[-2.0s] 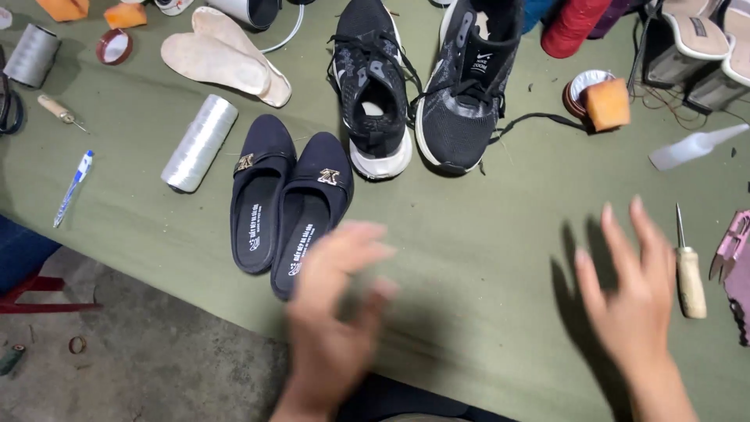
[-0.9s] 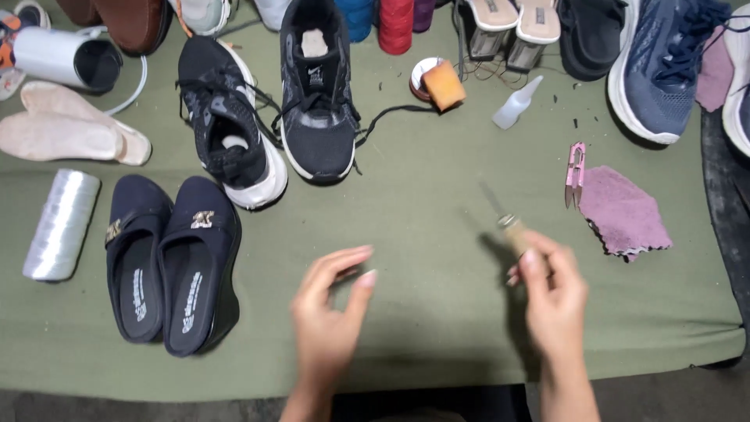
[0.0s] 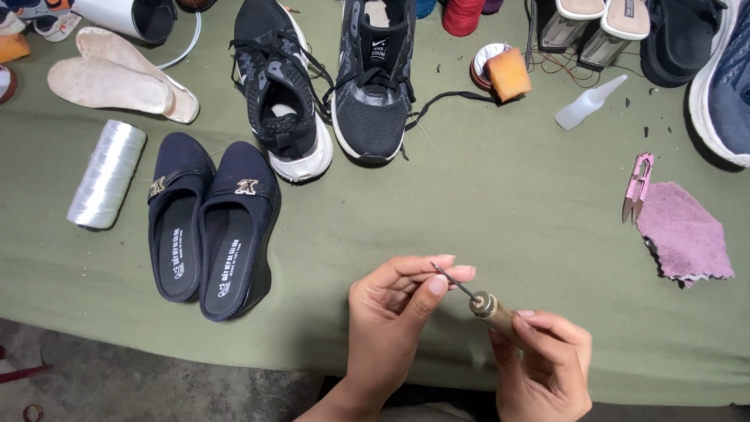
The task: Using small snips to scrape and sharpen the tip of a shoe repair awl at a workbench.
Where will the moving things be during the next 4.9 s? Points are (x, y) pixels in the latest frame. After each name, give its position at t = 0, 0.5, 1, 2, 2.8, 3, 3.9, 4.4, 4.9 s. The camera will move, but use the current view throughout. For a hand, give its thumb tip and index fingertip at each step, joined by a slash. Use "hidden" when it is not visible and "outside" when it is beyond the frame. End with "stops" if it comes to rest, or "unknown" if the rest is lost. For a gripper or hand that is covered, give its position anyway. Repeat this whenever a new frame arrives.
wooden-handled awl: (487, 308) (498, 318) (499, 329) (479, 325) (485, 325) (483, 320) (485, 334) (477, 319) (479, 322)
left hand: (444, 280)/(452, 268) (449, 281)/(455, 273) (448, 279)/(455, 271) (448, 269)/(459, 255) (439, 259)/(454, 265) (438, 258)/(453, 274) (446, 262)/(456, 277) (442, 256)/(452, 272) (442, 255)/(450, 270)
right hand: (494, 325)/(516, 323) (494, 334)/(521, 340) (504, 349)/(518, 369) (471, 347)/(492, 338) (476, 347)/(494, 331) (484, 351)/(490, 326) (482, 348)/(472, 329) (472, 343)/(460, 334) (473, 339)/(436, 332)

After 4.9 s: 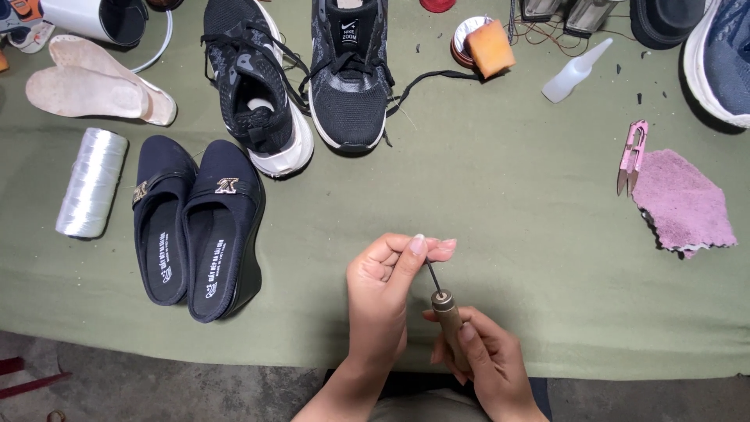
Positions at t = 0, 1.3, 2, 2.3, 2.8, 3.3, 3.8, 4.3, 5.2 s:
wooden-handled awl: (445, 307) (444, 257) (447, 254) (442, 256) (468, 266) (475, 284) (480, 306) (482, 307) (483, 320)
pink thread snips: (632, 157) (632, 157) (635, 168) (650, 144) (553, 243) (549, 271) (578, 296) (577, 294) (591, 296)
left hand: (421, 241)/(431, 256) (446, 245)/(461, 236) (445, 248)/(461, 230) (441, 244)/(460, 227) (463, 251)/(493, 234) (470, 272)/(505, 259) (473, 298)/(513, 281) (477, 302)/(517, 283) (478, 317)/(512, 291)
right hand: (462, 324)/(426, 319) (534, 272)/(511, 270) (657, 153)/(649, 147) (683, 167)/(677, 152) (568, 260)/(526, 227) (549, 287)/(555, 292) (578, 306)/(586, 319) (578, 305)/(582, 316) (590, 305)/(614, 324)

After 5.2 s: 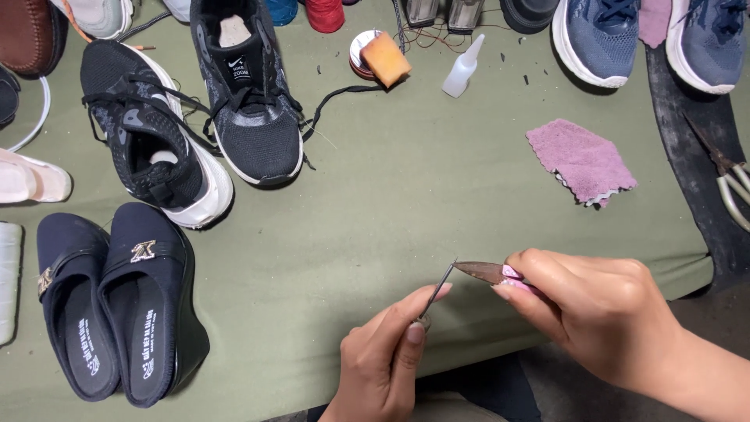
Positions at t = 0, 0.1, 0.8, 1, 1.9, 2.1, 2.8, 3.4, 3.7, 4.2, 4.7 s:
wooden-handled awl: (420, 325) (420, 322) (420, 324) (418, 330) (416, 336) (417, 335) (420, 337) (419, 347) (414, 355) (412, 338) (416, 346)
pink thread snips: (506, 277) (506, 273) (555, 278) (548, 276) (517, 295) (517, 294) (523, 301) (518, 299) (518, 300) (528, 281) (607, 265)
left hand: (414, 324)/(440, 289) (415, 324)/(441, 290) (411, 316)/(446, 299) (407, 313)/(453, 301) (408, 325)/(452, 309) (411, 327)/(453, 309) (416, 337)/(449, 307) (409, 349)/(439, 313) (401, 363)/(434, 320) (410, 337)/(431, 309) (398, 330)/(455, 307)
right hand: (512, 282)/(537, 294) (511, 279)/(536, 289) (546, 283)/(583, 275) (555, 290)/(557, 291) (520, 310)/(526, 316) (519, 310)/(526, 317) (522, 317)/(528, 322) (517, 319)/(520, 313) (514, 315)/(521, 308) (524, 292)/(574, 274) (599, 266)/(581, 254)

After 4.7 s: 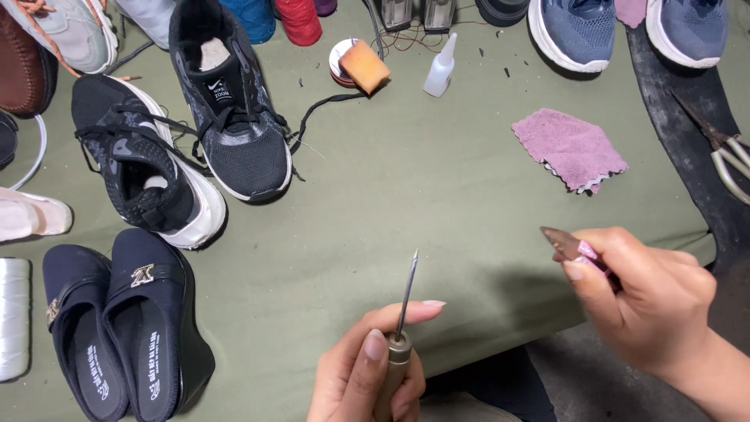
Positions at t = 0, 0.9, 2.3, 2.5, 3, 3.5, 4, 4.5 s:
wooden-handled awl: (398, 349) (438, 372) (456, 361) (455, 358) (441, 339) (422, 303) (409, 314) (420, 333)
pink thread snips: (582, 254) (557, 313) (562, 318) (554, 312) (509, 288) (450, 268) (494, 261) (475, 292)
left hand: (377, 335)/(437, 308) (444, 371)/(483, 332) (479, 355)/(485, 316) (476, 351)/(482, 312) (453, 322)/(455, 288) (433, 295)/(428, 265) (429, 308)/(426, 276) (440, 327)/(441, 293)
right hand: (581, 255)/(564, 243) (557, 330)/(537, 311) (566, 337)/(546, 320) (555, 331)/(531, 311) (508, 299)/(491, 286) (446, 272)/(435, 288) (497, 271)/(471, 282) (477, 301)/(458, 305)

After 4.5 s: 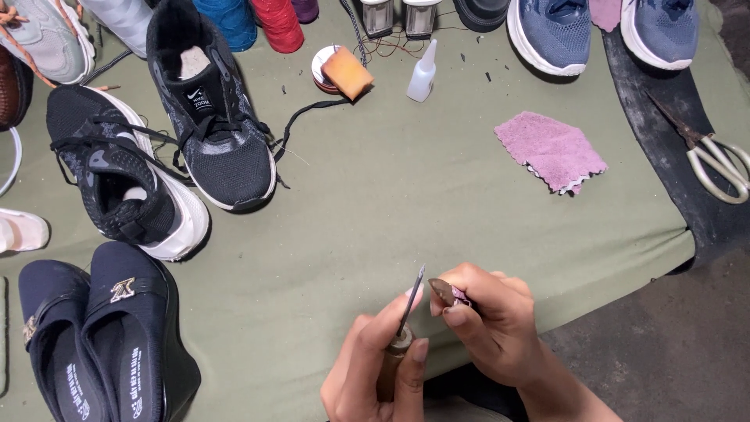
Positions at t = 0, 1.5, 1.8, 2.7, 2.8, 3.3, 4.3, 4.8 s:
wooden-handled awl: (398, 341) (413, 348) (408, 330) (412, 356) (412, 356) (420, 359) (421, 369) (416, 370)
pink thread snips: (455, 297) (448, 308) (490, 251) (512, 289) (515, 291) (515, 291) (514, 289) (515, 285)
left hand: (418, 335)/(419, 300) (412, 353)/(428, 311) (400, 340)/(413, 291) (421, 360)/(427, 312) (423, 358)/(427, 312) (415, 358)/(443, 313) (400, 343)/(469, 342) (397, 336)/(453, 371)
right hand: (455, 306)/(438, 311) (437, 310)/(428, 309) (490, 251)/(471, 244) (531, 293)/(445, 284) (537, 296)/(446, 284) (536, 296)/(446, 276) (533, 295)/(444, 272) (540, 288)/(440, 268)

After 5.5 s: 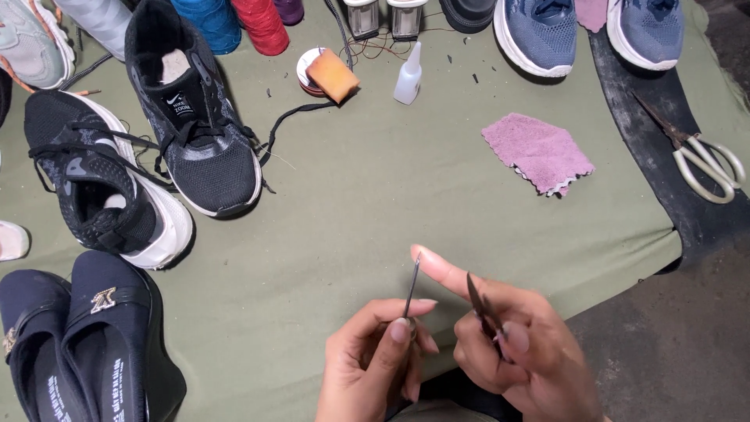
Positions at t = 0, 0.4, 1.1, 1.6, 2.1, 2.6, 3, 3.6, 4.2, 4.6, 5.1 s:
wooden-handled awl: (403, 329) (408, 344) (421, 359) (421, 362) (397, 338) (406, 348) (414, 355) (420, 355) (413, 354) (408, 344) (420, 355)
pink thread snips: (487, 319) (477, 306) (478, 318) (489, 324) (481, 308) (461, 319) (463, 325) (467, 326) (446, 326) (469, 305) (458, 329)
left hand: (401, 322)/(429, 309) (425, 343)/(434, 325) (412, 353)/(455, 385) (414, 361)/(434, 408) (392, 335)/(429, 373) (400, 343)/(420, 402) (409, 356)/(421, 418) (418, 358)/(410, 421) (418, 357)/(415, 410) (414, 347)/(413, 409) (423, 360)/outside
right hand: (504, 326)/(423, 254) (480, 325)/(452, 299) (479, 331)/(472, 328) (491, 338)/(477, 335) (484, 319)/(479, 335) (461, 332)/(448, 334) (464, 336)/(448, 335) (469, 336)/(458, 344) (441, 335)/(430, 329) (471, 313)/(449, 325) (458, 339)/(447, 343)

